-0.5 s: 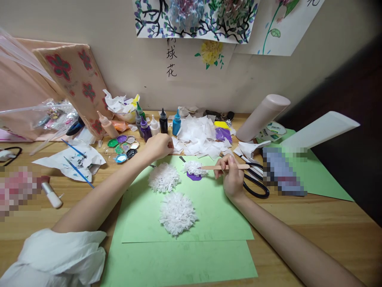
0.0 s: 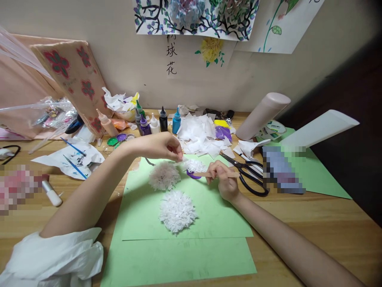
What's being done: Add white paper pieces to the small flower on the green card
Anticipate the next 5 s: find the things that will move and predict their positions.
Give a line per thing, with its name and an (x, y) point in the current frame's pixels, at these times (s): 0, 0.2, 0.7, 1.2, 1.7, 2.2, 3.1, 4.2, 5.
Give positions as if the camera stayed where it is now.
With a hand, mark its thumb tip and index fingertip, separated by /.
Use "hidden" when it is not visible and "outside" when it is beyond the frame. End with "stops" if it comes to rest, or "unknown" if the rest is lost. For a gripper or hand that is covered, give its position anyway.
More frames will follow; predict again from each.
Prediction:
flat wooden craft stick: (216, 175) (213, 176) (214, 172) (211, 180) (209, 177) (208, 178) (217, 175) (220, 177) (228, 175)
small white paper piece: (182, 165) (186, 178) (193, 171) (194, 169) (194, 170) hidden hidden hidden hidden
small white paper piece: hidden hidden hidden hidden hidden hidden hidden (173, 133) (196, 174)
left hand: (180, 159)/(178, 161) (183, 171)/(182, 172) (184, 167)/(186, 169) (184, 166)/(186, 168) (176, 162)/(177, 162) (176, 162)/(177, 162) (172, 140)/(173, 142) (175, 126)/(173, 130) (193, 168)/(192, 172)
right hand: (217, 166)/(213, 178) (211, 169)/(209, 181) (213, 165)/(210, 176) (207, 175)/(206, 184) (206, 171)/(205, 182) (207, 171)/(206, 182) (219, 167)/(213, 179) (223, 166)/(217, 180) (235, 166)/(224, 180)

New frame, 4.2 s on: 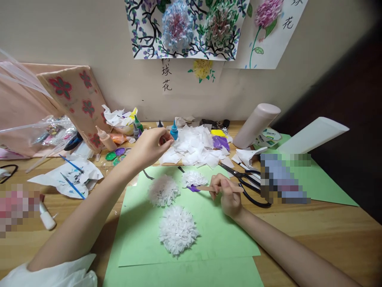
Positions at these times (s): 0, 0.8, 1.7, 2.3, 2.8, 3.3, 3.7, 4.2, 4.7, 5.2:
flat wooden craft stick: (220, 189) (228, 187) (216, 188) (224, 198) (217, 203) (209, 208) (208, 206) (215, 178) (219, 204) (221, 184)
small white paper piece: (170, 146) (195, 187) (194, 184) hidden hidden hidden hidden hidden hidden hidden
left hand: (172, 139)/(170, 143) (193, 180)/(192, 184) (170, 168)/(173, 170) (170, 169)/(173, 172) (171, 169)/(174, 172) (170, 170)/(173, 172) (170, 170)/(173, 171) (169, 169)/(173, 172) (169, 170)/(173, 172) (169, 161)/(168, 161)
right hand: (222, 178)/(217, 193) (234, 177)/(225, 192) (216, 180)/(212, 195) (225, 191)/(220, 205) (215, 198)/(212, 208) (204, 206)/(202, 212) (202, 204)/(201, 209) (215, 169)/(211, 181) (217, 198)/(215, 208) (224, 173)/(218, 188)

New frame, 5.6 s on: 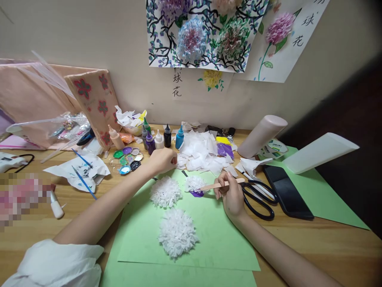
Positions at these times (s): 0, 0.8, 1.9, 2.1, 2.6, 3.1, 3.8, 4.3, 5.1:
flat wooden craft stick: (221, 184) (223, 186) (221, 196) (218, 195) (216, 193) (222, 205) (216, 207) (214, 206) (228, 193)
small white paper piece: hidden (183, 168) (196, 194) (195, 192) (196, 189) hidden hidden hidden hidden
left hand: (174, 165)/(174, 165) (181, 167)/(179, 169) (190, 186)/(192, 188) (192, 184)/(192, 185) (179, 177)/(178, 177) stops
right hand: (228, 172)/(222, 186) (229, 173)/(222, 188) (222, 187)/(216, 202) (219, 186)/(214, 199) (213, 184)/(211, 197) (222, 197)/(219, 211) (211, 201)/(209, 211) (209, 200)/(208, 210) (234, 182)/(226, 196)

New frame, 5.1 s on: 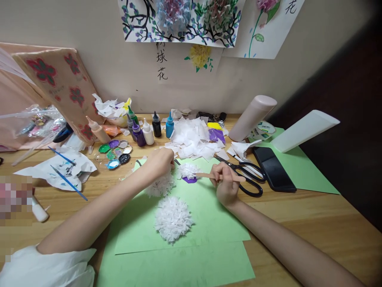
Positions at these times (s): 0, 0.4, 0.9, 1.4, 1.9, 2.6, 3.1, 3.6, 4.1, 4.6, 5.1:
flat wooden craft stick: (220, 177) (223, 169) (214, 184) (208, 183) (207, 184) (213, 187) (206, 185) (207, 180) (208, 191) (204, 181) (213, 190)
small white paper piece: hidden hidden (167, 145) (186, 192) (183, 186) (188, 176) (188, 176) hidden hidden hidden hidden
left hand: (172, 166)/(171, 167) (173, 153)/(172, 152) (163, 141)/(161, 143) (181, 185)/(181, 187) (178, 181)/(180, 184) (178, 172)/(180, 172) (179, 168)/(180, 170) (169, 166)/(172, 169) stops
right hand: (225, 166)/(218, 180) (228, 159)/(221, 172) (218, 178)/(211, 190) (208, 180)/(204, 188) (206, 181)/(203, 190) (213, 183)/(207, 192) (203, 180)/(201, 190) (208, 172)/(205, 184) (205, 187)/(202, 196) (201, 174)/(199, 185) (212, 184)/(208, 196)

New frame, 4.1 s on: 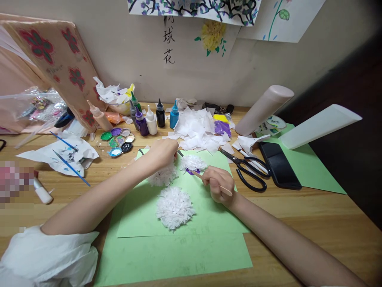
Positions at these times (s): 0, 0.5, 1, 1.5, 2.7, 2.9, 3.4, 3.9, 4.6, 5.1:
flat wooden craft stick: (211, 183) (207, 173) (217, 182) (213, 181) (216, 170) (220, 169) (238, 181) (225, 183) (227, 166) (226, 184)
small white paper piece: hidden hidden hidden hidden hidden (175, 140) (203, 178) (202, 171) (201, 165) hidden
left hand: (171, 156)/(173, 159) (171, 156)/(174, 159) (171, 157)/(173, 160) (169, 157)/(173, 160) (172, 142)/(171, 144) (176, 137)/(173, 139) (198, 172)/(198, 173) (199, 167)/(196, 168) (175, 155)/(173, 156) (174, 154)/(172, 155)
right hand: (209, 178)/(205, 188) (205, 166)/(202, 176) (216, 176)/(211, 188) (209, 176)/(206, 185) (220, 160)/(213, 175) (224, 156)/(216, 169) (244, 176)/(233, 186) (223, 177)/(219, 186) (229, 157)/(222, 167) (225, 179)/(219, 188)

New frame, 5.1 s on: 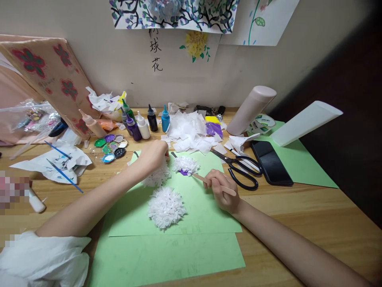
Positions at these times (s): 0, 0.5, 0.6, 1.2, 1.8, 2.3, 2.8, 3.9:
flat wooden craft stick: (215, 184) (211, 178) (212, 175) (223, 178) (222, 176) (221, 176) (220, 176) (215, 178)
small white paper piece: hidden hidden hidden hidden hidden hidden (176, 150) (181, 164)
left hand: (166, 158)/(165, 159) (166, 158)/(165, 159) (166, 158)/(165, 159) (167, 150)/(165, 150) (173, 148)/(173, 151) (168, 142)/(167, 144) (170, 150)/(172, 150) (189, 159)/(189, 161)
right hand: (213, 179)/(208, 189) (208, 172)/(206, 182) (209, 168)/(207, 178) (226, 169)/(217, 181) (226, 167)/(217, 179) (225, 167)/(217, 180) (224, 168)/(216, 181) (215, 171)/(210, 182)

